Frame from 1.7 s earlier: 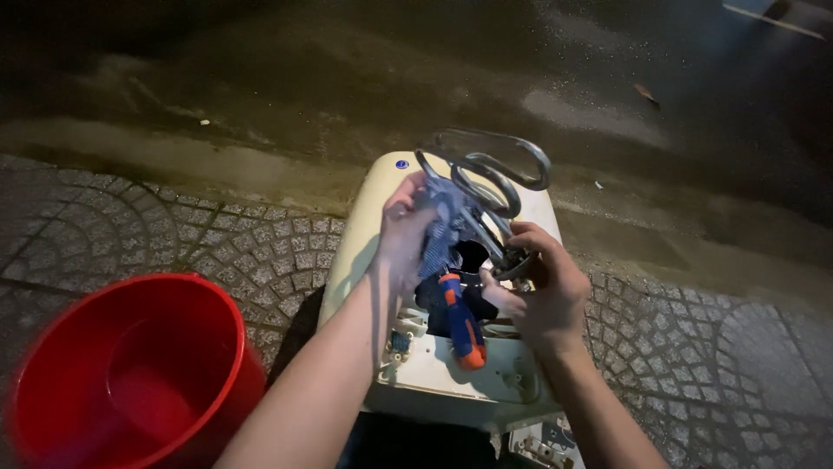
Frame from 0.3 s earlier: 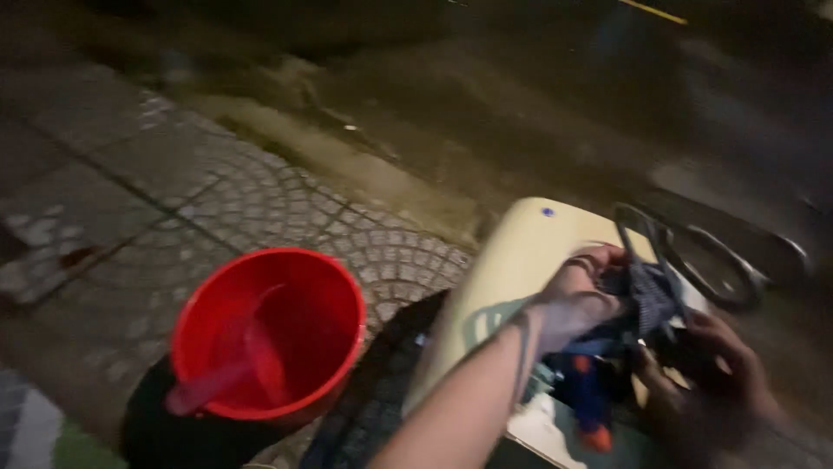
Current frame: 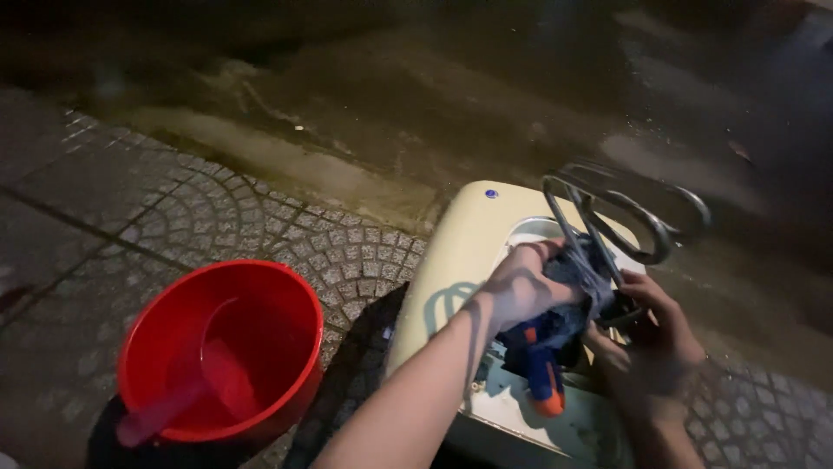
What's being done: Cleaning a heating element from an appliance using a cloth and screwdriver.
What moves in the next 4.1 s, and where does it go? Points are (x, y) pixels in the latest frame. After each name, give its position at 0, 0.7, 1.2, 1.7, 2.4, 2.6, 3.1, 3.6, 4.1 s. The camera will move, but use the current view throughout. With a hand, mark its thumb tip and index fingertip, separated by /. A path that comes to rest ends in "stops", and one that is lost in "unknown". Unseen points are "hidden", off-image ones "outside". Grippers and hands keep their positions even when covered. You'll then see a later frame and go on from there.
metal heating element: (612, 241) (589, 237) (568, 249) (739, 198) (605, 221) (603, 225) (589, 238) (584, 208) (658, 256)
blue-grey cloth: (575, 284) (561, 274) (505, 230) (527, 237) (546, 206) (555, 228) (530, 219) (557, 230) (596, 262)
left hand: (588, 284)/(586, 256) (581, 260)/(567, 243) (506, 225)/(496, 210) (536, 229)/(532, 218) (569, 195)/(556, 194) (565, 226)/(560, 215) (548, 208)/(539, 209) (570, 224)/(571, 214) (599, 268)/(615, 239)
right hand: (593, 321)/(629, 290) (571, 319)/(617, 283) (574, 320)/(614, 282) (673, 291)/(688, 272) (642, 296)/(633, 268) (651, 293)/(632, 267) (651, 288)/(611, 268) (670, 268)/(663, 239) (689, 273)/(646, 276)

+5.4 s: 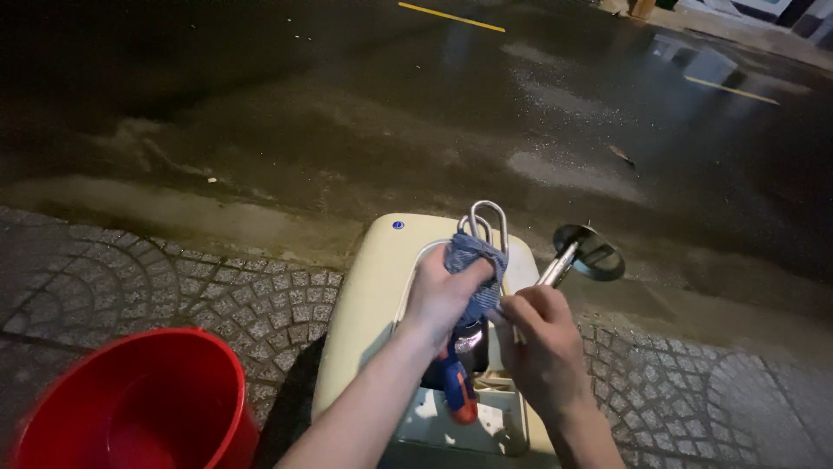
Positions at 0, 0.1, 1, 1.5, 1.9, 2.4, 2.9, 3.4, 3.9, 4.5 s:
metal heating element: (518, 274) (514, 275) (489, 284) (487, 274) (479, 275) (473, 270) (469, 261) (457, 268) (547, 237) (502, 240)
blue-grey cloth: (475, 271) (460, 266) (418, 273) (437, 281) (423, 276) (402, 258) (439, 285) (428, 282) (462, 287) (442, 272)
left hand: (489, 261)/(483, 256) (474, 249)/(471, 250) (423, 251)/(399, 267) (453, 258)/(447, 269) (430, 257)/(426, 267) (401, 243)/(393, 247) (452, 274)/(450, 271) (447, 270)/(443, 263) (462, 304)/(470, 263) (442, 276)/(441, 258)
right hand: (493, 311)/(503, 310) (489, 314)/(497, 319) (480, 322)/(489, 322) (468, 319)/(488, 304) (461, 325)/(486, 322) (470, 315)/(496, 323) (463, 306)/(485, 318) (455, 323)/(484, 328) (549, 267)/(568, 293) (483, 287)/(537, 318)

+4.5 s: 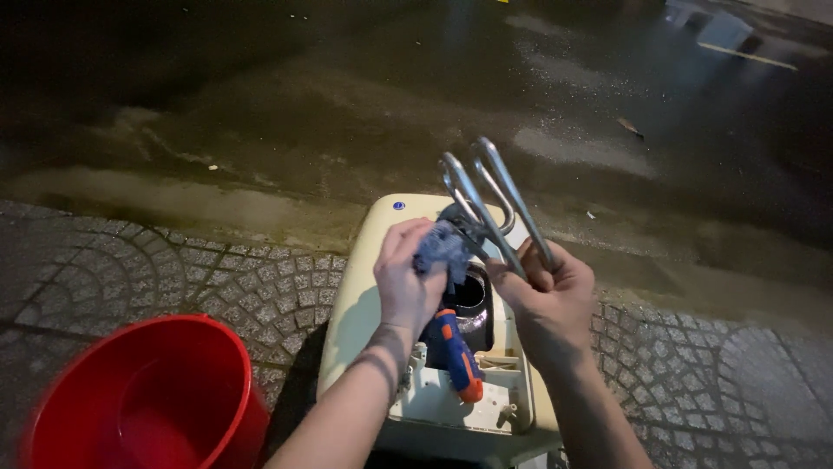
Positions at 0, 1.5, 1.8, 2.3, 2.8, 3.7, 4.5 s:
metal heating element: (501, 215) (439, 261) (425, 294) (438, 292) (449, 281) (527, 226) (508, 230)
blue-grey cloth: (442, 251) (415, 250) (430, 250) (442, 257) (444, 254) (445, 256) (437, 258)
left hand: (442, 256)/(440, 237) (429, 237)/(428, 234) (433, 242)/(429, 246) (448, 250)/(447, 248) (452, 260)/(445, 244) (446, 258)/(440, 232) (438, 254)/(432, 232)
right hand: (483, 265)/(539, 294) (449, 337)/(479, 331) (443, 353)/(461, 356) (449, 356)/(479, 344) (460, 339)/(490, 337) (525, 275)/(542, 278) (504, 290)/(532, 303)

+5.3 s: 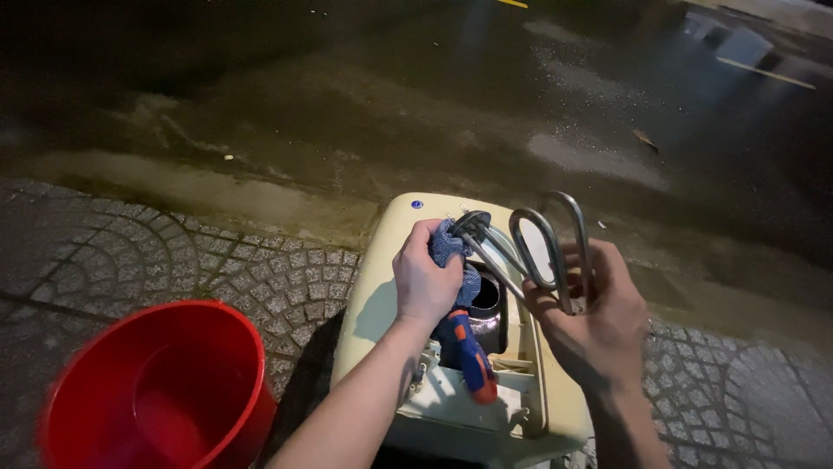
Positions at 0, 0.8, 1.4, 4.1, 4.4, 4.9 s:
metal heating element: (534, 254) (544, 273) (513, 258) (513, 277) (517, 269) (516, 279)
blue-grey cloth: (453, 257) (454, 249) (435, 251) stops
left hand: (452, 254)/(446, 227) (450, 250)/(435, 218) (422, 243)/(417, 230) (437, 249)/(432, 228) (429, 249)/(421, 223) (428, 244)/(431, 232)
right hand: (524, 290)/(560, 254) (557, 293)/(580, 270) (521, 286)/(596, 211) (535, 337)/(485, 297) (538, 392)/(497, 298) (525, 324)/(554, 289)

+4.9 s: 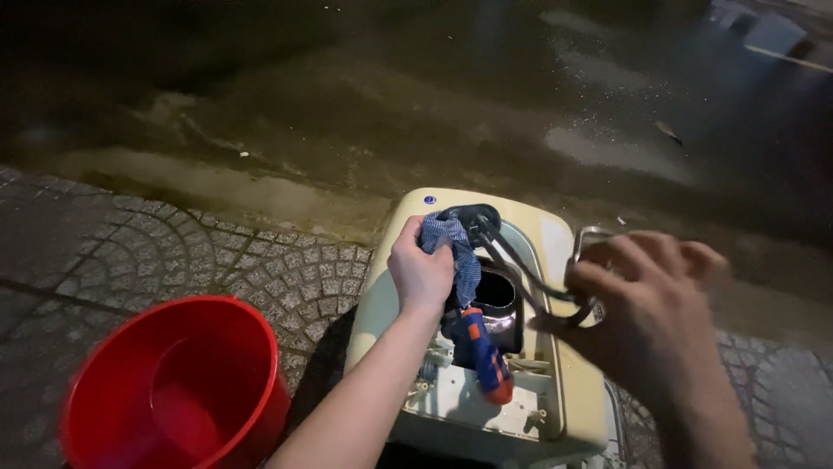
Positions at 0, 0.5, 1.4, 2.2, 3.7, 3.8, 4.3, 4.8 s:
metal heating element: (531, 276) (521, 283) (542, 271) (681, 253) (492, 277) (475, 275) (514, 202) (523, 221)
blue-grey cloth: (450, 251) (463, 255) (464, 249) (261, 317) (276, 351) stops
left hand: (440, 240)/(443, 228) (459, 242)/(461, 240) (459, 231)/(464, 224) (230, 271)/(206, 252) (558, 355)/(558, 291) (536, 347)/(539, 328) (500, 313)/(520, 264) (498, 287)/(469, 241)
right hand: (541, 323)/(571, 286) (488, 309)/(564, 344) (553, 291)/(590, 337) (766, 254)/(767, 298) (529, 305)/(546, 319) (505, 314)/(527, 312) (526, 288)/(537, 266) (516, 289)/(516, 274)

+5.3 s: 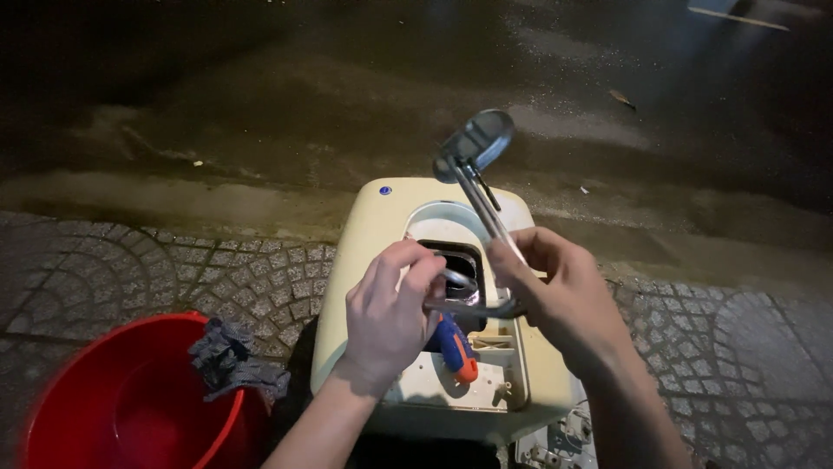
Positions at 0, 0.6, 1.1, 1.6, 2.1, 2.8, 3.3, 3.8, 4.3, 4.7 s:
metal heating element: (479, 221) (520, 197) (493, 205) (468, 211) (461, 280) (476, 253) (499, 229) (426, 235) (427, 252) (431, 254)
left hand: (432, 269)/(439, 259) (485, 329)/(444, 244) (472, 331)/(441, 253) (437, 278)/(422, 259) (417, 282)/(425, 279) (429, 278)/(400, 229) (468, 328)/(437, 235) (408, 262)/(362, 216) (407, 267)/(371, 224) (400, 269)/(365, 226)
right hand: (484, 252)/(486, 258) (470, 261)/(509, 253) (428, 237)/(454, 241) (418, 257)/(435, 254) (493, 302)/(485, 232) (491, 295)/(494, 269) (488, 219)/(508, 226) (421, 244)/(428, 236) (427, 269)/(435, 276) (484, 248)/(485, 237)

